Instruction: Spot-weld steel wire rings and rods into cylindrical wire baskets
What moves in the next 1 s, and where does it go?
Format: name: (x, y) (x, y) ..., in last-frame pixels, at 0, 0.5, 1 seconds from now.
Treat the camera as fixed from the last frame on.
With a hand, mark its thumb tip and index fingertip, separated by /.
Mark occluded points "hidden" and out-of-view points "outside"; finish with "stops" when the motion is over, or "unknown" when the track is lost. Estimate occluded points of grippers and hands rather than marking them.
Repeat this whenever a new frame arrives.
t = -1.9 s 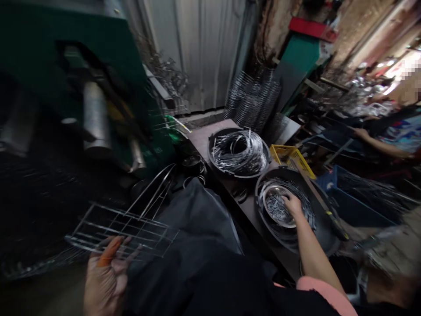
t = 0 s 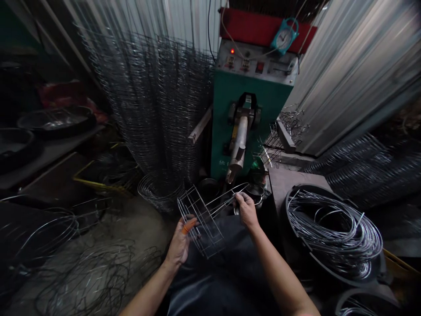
small steel wire piece: (234, 193) (232, 186) (236, 183)
left hand: (193, 222)/(192, 217) (193, 216)/(191, 212) (194, 213)/(191, 210)
right hand: (236, 193)/(235, 200) (236, 187)/(234, 195) (238, 185)/(238, 187)

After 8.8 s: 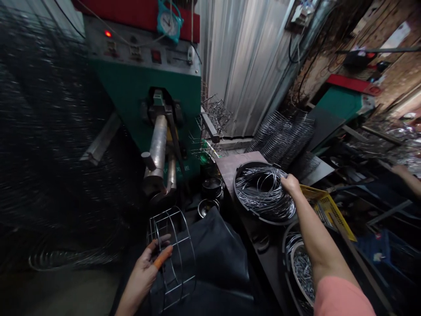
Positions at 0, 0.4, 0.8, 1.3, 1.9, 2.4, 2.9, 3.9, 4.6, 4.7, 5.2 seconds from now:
cylindrical wire basket body: (171, 256) (166, 264) (151, 254) (135, 243) (126, 238) (143, 233) (151, 236) (136, 233) (153, 219) stops
U-shaped steel wire handle: (272, 179) (261, 185) (237, 199) (179, 225) (191, 195) (179, 225) (172, 249) (170, 212) (187, 188) stops
left hand: (173, 248)/(169, 237) (162, 252)/(159, 239) (149, 241)/(149, 228) (141, 236)/(139, 222) (124, 226)/(124, 215) (138, 222)/(137, 215) (147, 226)/(145, 217) (131, 226)/(131, 214) (151, 206)/(150, 206) (151, 205)/(149, 205) (149, 202)/(148, 204)

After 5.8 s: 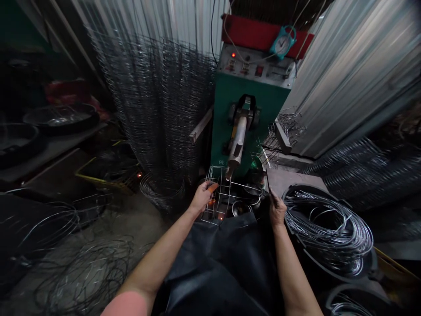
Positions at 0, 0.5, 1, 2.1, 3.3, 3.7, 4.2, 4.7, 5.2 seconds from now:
cylindrical wire basket body: (216, 196) (214, 191) (212, 191) (215, 191) (215, 192) (215, 190) (197, 227) (212, 248) (206, 234)
U-shaped steel wire handle: (251, 189) (247, 184) (243, 185) (241, 181) (243, 181) (243, 179) (244, 195) (259, 208) (248, 199)
left hand: (219, 185)/(216, 186) (214, 181)/(210, 182) (214, 180)/(211, 182) (217, 179)/(213, 181) (219, 174)/(215, 176) (218, 175)/(215, 178) (188, 205)/(190, 204) (186, 219)/(198, 223) (208, 265)/(199, 231)
right hand: (271, 197)/(269, 190) (252, 194)/(250, 191) (250, 192)/(247, 192) (242, 186)/(239, 186) (243, 182)/(241, 183) (242, 183)/(240, 185) (261, 228)/(262, 208) (248, 273)/(242, 264) (238, 248)/(236, 245)

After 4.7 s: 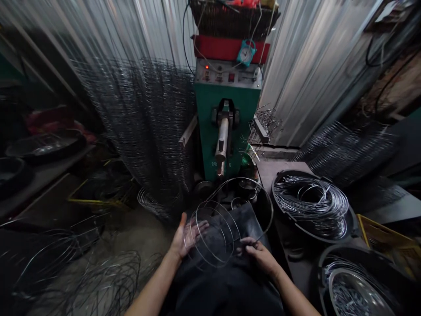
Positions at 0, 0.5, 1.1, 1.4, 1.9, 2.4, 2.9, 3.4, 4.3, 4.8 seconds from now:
cylindrical wire basket body: (214, 234) (207, 224) (205, 222) (209, 218) (214, 204) (215, 192) (215, 191) (216, 190) (212, 186) (212, 186)
U-shaped steel wire handle: (250, 193) (239, 187) (239, 190) (238, 192) (237, 186) (234, 175) (233, 173) (235, 170) (231, 167) (230, 166)
left hand: (187, 214)/(198, 217) (213, 250)/(201, 224) (201, 234)/(191, 217) (207, 238)/(193, 216) (211, 200)/(202, 190) (213, 185)/(207, 180) (214, 182)/(209, 178) (214, 182)/(206, 178) (209, 180)/(201, 177) (210, 176)/(203, 175)
right hand: (248, 248)/(242, 243) (236, 228)/(234, 227) (246, 204)/(242, 201) (240, 207)/(239, 205) (236, 181)/(238, 179) (232, 171)/(235, 172) (231, 167)/(233, 169) (232, 168)/(233, 169) (228, 162)/(230, 163) (227, 162)/(229, 162)

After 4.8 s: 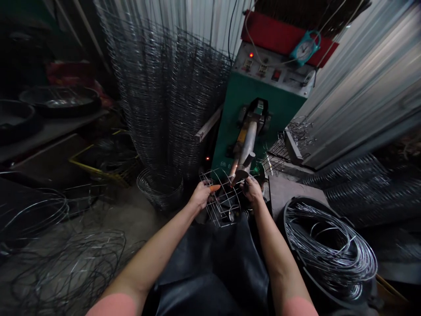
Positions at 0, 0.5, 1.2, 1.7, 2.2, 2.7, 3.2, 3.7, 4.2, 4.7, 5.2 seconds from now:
cylindrical wire basket body: (220, 197) (221, 199) (221, 198) (218, 209) (211, 243) (214, 277) (209, 299) (209, 288) (214, 284) (216, 283) (208, 276)
U-shaped steel wire handle: (247, 180) (248, 181) (249, 181) (248, 195) (259, 210) (239, 205) (233, 194) (230, 193) (231, 188) stops
left hand: (221, 186)/(213, 182) (221, 186)/(212, 182) (220, 186)/(212, 180) (214, 205)/(208, 196) (189, 223)/(197, 211) (223, 214)/(229, 192) (224, 196)/(226, 188) (217, 197)/(226, 189) (218, 190)/(227, 185) stops

